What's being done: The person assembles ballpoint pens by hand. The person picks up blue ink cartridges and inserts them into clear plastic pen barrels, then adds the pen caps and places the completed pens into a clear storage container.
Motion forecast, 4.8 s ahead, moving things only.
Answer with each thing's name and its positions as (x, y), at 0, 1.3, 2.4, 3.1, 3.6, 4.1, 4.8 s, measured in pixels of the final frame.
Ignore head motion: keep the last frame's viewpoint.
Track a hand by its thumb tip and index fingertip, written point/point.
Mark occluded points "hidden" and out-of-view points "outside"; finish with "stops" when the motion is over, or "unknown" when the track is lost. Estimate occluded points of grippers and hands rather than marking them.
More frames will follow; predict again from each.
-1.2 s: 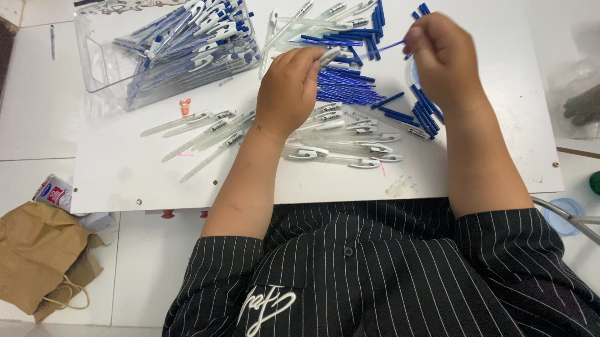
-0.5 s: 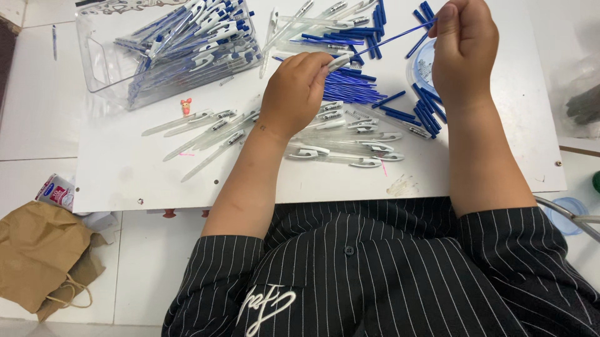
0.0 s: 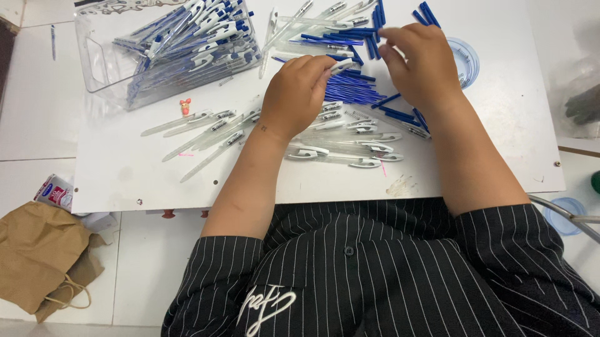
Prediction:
clear pen barrel with white clip: (339, 66) (346, 76) (348, 72) (353, 73) (351, 71) (287, 20) hidden
dark blue tubular pen cap: (376, 48) (363, 72) (366, 65) hidden hidden hidden hidden
left hand: (327, 74)/(334, 64) (333, 80)/(344, 72) (336, 86)/(341, 49) (338, 89)/(336, 64) (338, 87)/(341, 56) (267, 39)/(278, 20) (315, 95)/(315, 89)
right hand: (385, 49)/(377, 33) (373, 68)/(369, 70) (374, 63)/(371, 67) (375, 53)/(381, 89) (374, 60)/(373, 73) (395, 35)/(392, 40) (427, 33)/(426, 39)

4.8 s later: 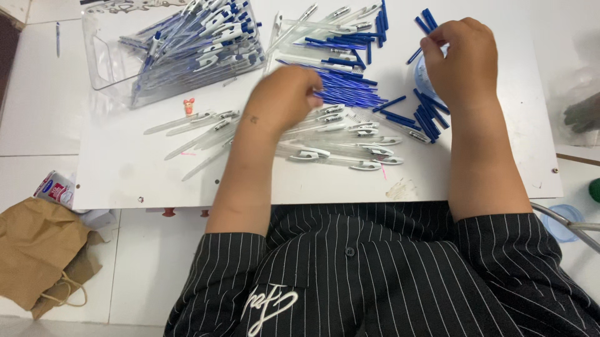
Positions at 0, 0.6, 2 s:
clear pen barrel with white clip: (328, 110) (339, 104) (340, 65)
left hand: (318, 98)/(318, 92) (331, 107)/(323, 114) (331, 77)/(329, 76)
right hand: (429, 40)/(428, 45) (441, 69)/(435, 70) (363, 89)/(364, 76)

